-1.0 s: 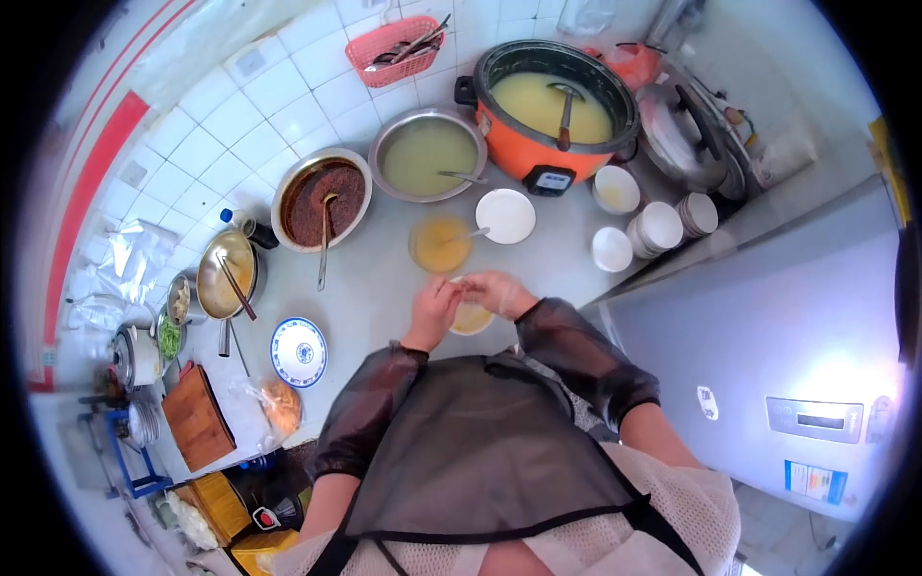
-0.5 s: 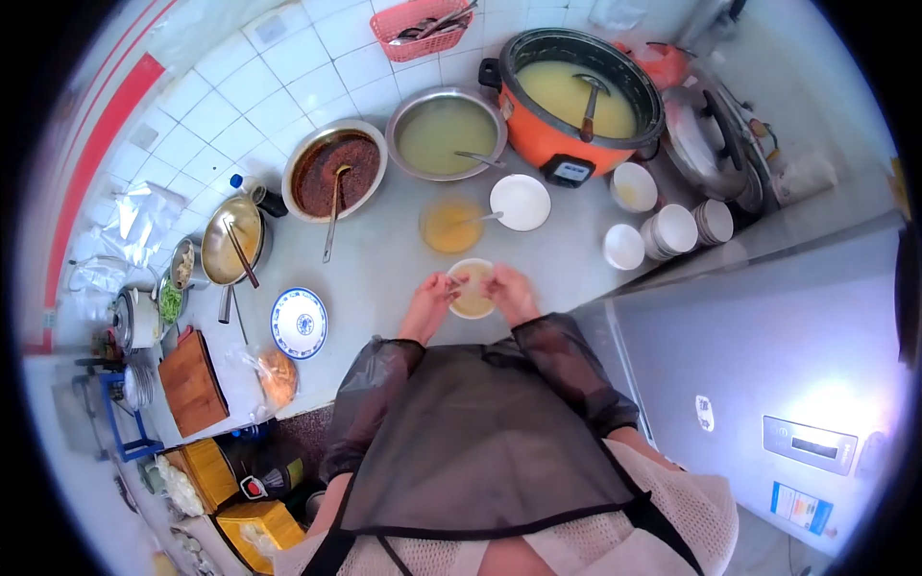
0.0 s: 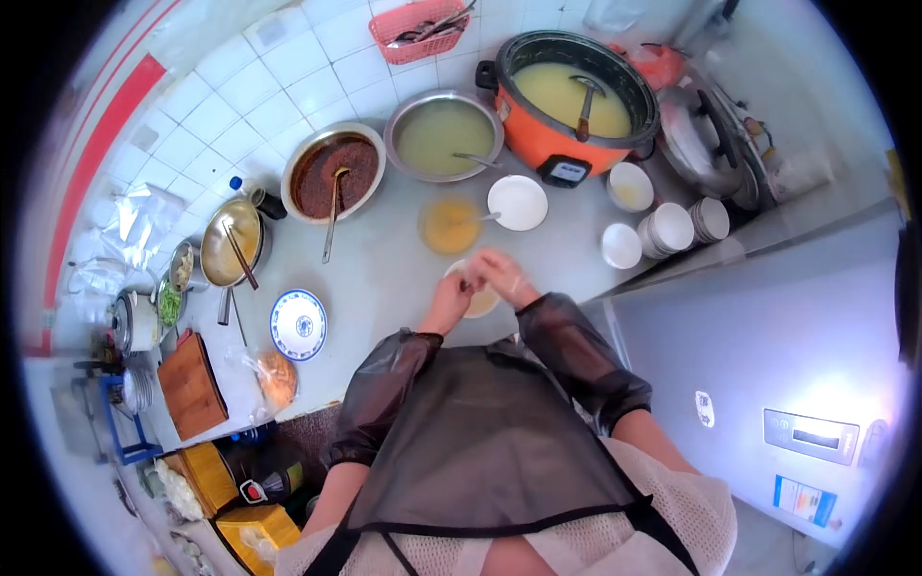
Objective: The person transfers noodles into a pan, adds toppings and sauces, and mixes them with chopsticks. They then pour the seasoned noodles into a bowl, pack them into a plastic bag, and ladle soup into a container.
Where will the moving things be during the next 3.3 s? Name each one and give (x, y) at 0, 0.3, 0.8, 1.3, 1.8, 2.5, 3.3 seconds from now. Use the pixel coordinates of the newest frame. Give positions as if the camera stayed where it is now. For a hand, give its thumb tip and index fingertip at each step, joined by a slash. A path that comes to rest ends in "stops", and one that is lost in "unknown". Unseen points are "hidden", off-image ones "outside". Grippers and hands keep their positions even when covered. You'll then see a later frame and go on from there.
clear plastic bag of orange food: (275, 380) (275, 380) (275, 380) (275, 380) (275, 380) (275, 380) (362, 543)
left hand: (471, 286)/(470, 280) (467, 287)/(466, 286) (463, 287)/(459, 285) (453, 282)/(451, 282) (382, 367)/(389, 350) (263, 506)/(266, 494) outside
right hand: (479, 265)/(476, 272) (495, 298)/(485, 289) (474, 280)/(474, 277) (468, 274)/(465, 274) (364, 336)/(362, 337) (246, 407)/(233, 400) outside

